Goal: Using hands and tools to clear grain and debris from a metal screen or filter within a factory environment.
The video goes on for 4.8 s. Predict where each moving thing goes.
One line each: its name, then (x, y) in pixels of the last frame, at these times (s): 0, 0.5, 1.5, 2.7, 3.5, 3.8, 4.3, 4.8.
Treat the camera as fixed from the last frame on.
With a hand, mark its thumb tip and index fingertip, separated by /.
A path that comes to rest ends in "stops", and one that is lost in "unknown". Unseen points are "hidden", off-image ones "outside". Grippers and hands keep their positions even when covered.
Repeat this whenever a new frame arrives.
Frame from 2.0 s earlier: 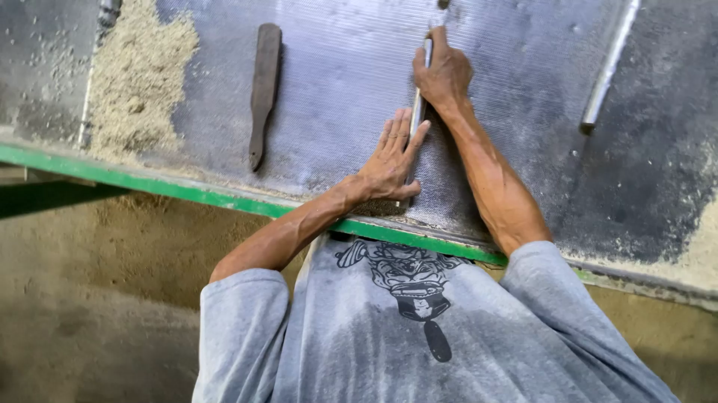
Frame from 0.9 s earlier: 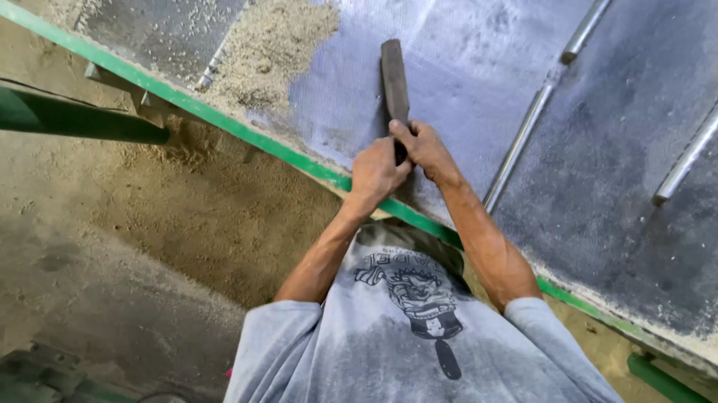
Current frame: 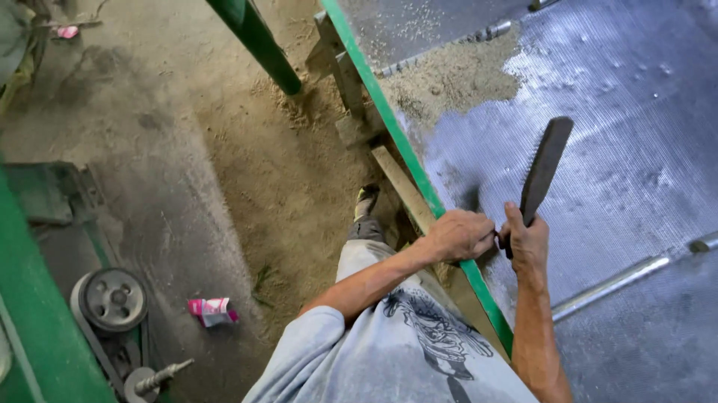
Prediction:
wooden-handled wire brush: (536, 188) (612, 223) (535, 176) (594, 150) (580, 183) (556, 189) (559, 186) (553, 178)
left hand: (491, 235)/(482, 230) (499, 228)/(492, 228) (501, 226)/(493, 225) (499, 222)/(493, 221) (516, 167)/(516, 156) (536, 164)/(517, 150) (510, 143)/(506, 139) (501, 136)/(494, 140)
right hand: (511, 199)/(510, 216) (570, 248)/(563, 258) (511, 211)/(517, 221) (578, 168)/(565, 185) (572, 207)/(540, 222) (554, 210)/(518, 227) (557, 217)/(518, 226) (553, 204)/(514, 214)

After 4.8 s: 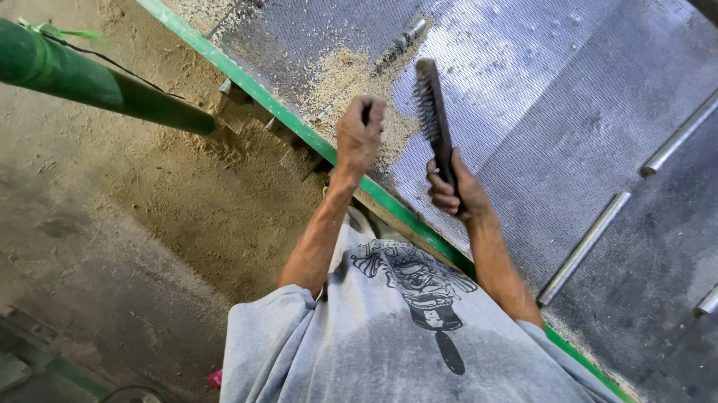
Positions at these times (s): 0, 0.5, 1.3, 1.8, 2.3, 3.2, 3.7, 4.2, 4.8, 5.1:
wooden-handled wire brush: (440, 134) (452, 57) (490, 115) (502, 47) (401, 89) (458, 114) (447, 120) (352, 120) (422, 141) (426, 143)
left hand: (384, 104)/(383, 108) (347, 124)/(346, 113) (421, 11)/(418, 3) (442, 37)/outside (365, 12)/(360, 21) (419, 55)/(412, 18) (377, 92)/(363, 54) (316, 77)/(312, 62) (336, 146)/(332, 137) (306, 139)/(287, 120)
right hand: (458, 148)/(429, 171) (455, 69)/(447, 86) (496, 132)/(471, 142) (495, 72)/(488, 86) (422, 110)/(420, 125) (456, 137)/(445, 148) (446, 145)/(435, 157) (362, 143)/(365, 154) (416, 165)/(406, 175) (421, 167)/(410, 179)

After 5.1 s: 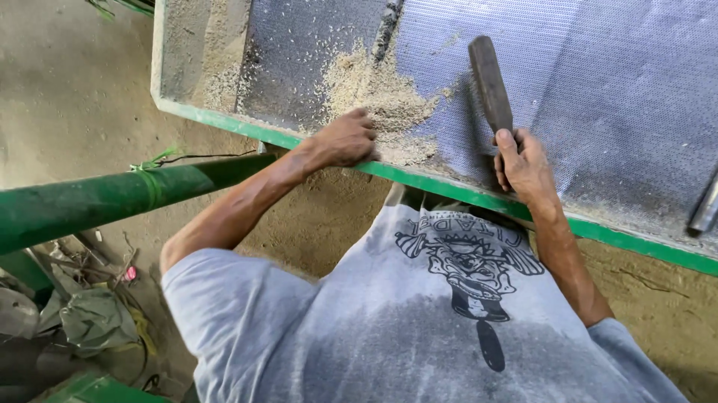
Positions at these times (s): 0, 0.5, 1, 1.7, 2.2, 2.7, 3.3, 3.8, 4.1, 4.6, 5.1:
wooden-handled wire brush: (495, 101) (504, 100) (499, 102) (550, 105) (544, 100) (492, 105) (513, 96) (532, 73) (526, 74) (536, 69) (536, 69)
left hand: (378, 162)/(356, 155) (432, 122)/(445, 104) (365, 148)/(340, 143) (406, 148)/(388, 142) (453, 161)/(442, 161) (339, 78)/(332, 58) (381, 127)/(365, 106) (319, 110)/(307, 110) (352, 103)/(334, 72) (310, 127)/(306, 113) (327, 116)/(318, 115)
right hand: (501, 131)/(498, 146) (507, 133)/(501, 147) (509, 133)/(505, 147) (544, 135)/(536, 148) (541, 134)/(533, 147) (500, 138)/(521, 130) (506, 129)/(525, 132) (507, 119)/(539, 117) (520, 105)/(571, 80) (435, 34)/outside outside

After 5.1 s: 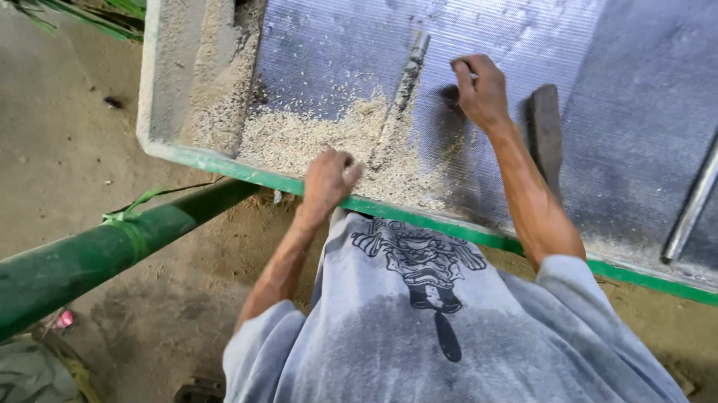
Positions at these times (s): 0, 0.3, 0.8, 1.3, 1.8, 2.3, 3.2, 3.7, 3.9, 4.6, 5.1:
debris-coated metal rod: (399, 100) (409, 107) (408, 97) (403, 101) (399, 104) (395, 103) (388, 111) (364, 125) (352, 126) (364, 109) (371, 100)
left hand: (361, 165)/(349, 162) (389, 175)/(371, 162) (397, 165)/(379, 148) (389, 168)/(377, 152) (385, 174)/(375, 156) (353, 163)/(343, 140) (329, 120)/(326, 98) (308, 113)/(310, 92) (286, 110)/(300, 93) (285, 94)/(293, 79) (313, 24)/(315, 10)
right hand: (458, 64)/(453, 65) (437, 38)/(431, 38) (417, 35)/(419, 40) (407, 35)/(414, 38) (401, 33)/(415, 34) (424, 34)/(437, 39) (448, 84)/(455, 94) (426, 117)/(434, 126) (421, 123)/(428, 137) (423, 140)/(432, 127) (435, 127)/(438, 119)

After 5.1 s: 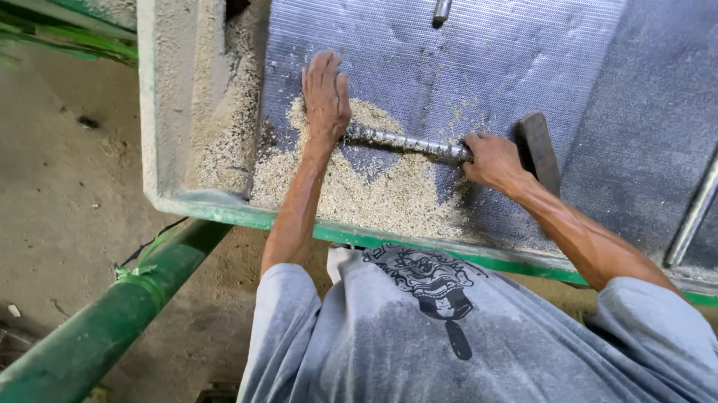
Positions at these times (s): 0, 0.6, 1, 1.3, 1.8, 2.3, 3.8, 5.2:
debris-coated metal rod: (404, 143) (402, 149) (400, 147) (413, 139) (410, 140) (389, 157) (581, 204) (526, 178)
left hand: (340, 76)/(339, 57) (344, 84)/(344, 57) (343, 79)/(344, 55) (345, 80)/(348, 58) (346, 78)/(350, 63) (333, 80)/(359, 66) (588, 219)/(584, 186) (563, 177)/(551, 156)
right hand: (472, 163)/(474, 154) (466, 169)/(467, 163) (465, 177)/(467, 173) (483, 161)/(494, 153) (457, 162)/(470, 146) (403, 155)/(409, 138) (578, 234)/(605, 183) (550, 197)/(553, 178)

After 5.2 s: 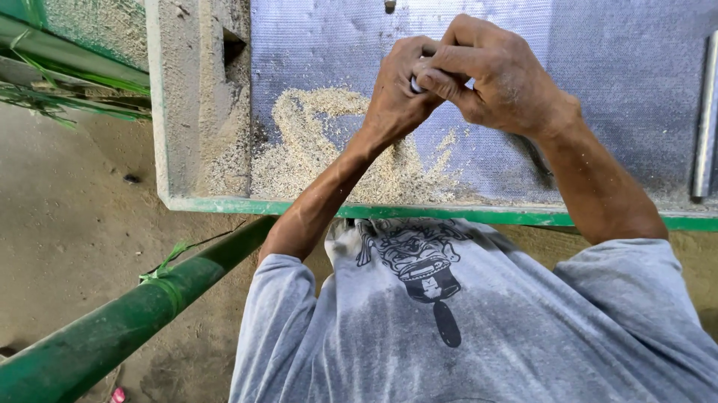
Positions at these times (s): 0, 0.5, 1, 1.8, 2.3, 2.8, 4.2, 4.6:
debris-coated metal rod: (415, 86) (413, 95) (411, 98) (425, 85) (413, 109) (412, 117) (425, 99) (423, 100)
left hand: (458, 85)/(446, 71) (438, 90)/(428, 76) (433, 98)/(423, 82) (460, 87)/(456, 82) (431, 108)/(422, 116) (437, 125)/(435, 82) (453, 114)/(447, 103) (446, 124)/(436, 97)
right hand: (424, 86)/(425, 71) (421, 78)/(421, 61) (417, 81)/(411, 85) (453, 39)/(415, 44) (416, 71)/(392, 93) (441, 78)/(428, 107) (424, 74)/(396, 83) (447, 60)/(421, 84)

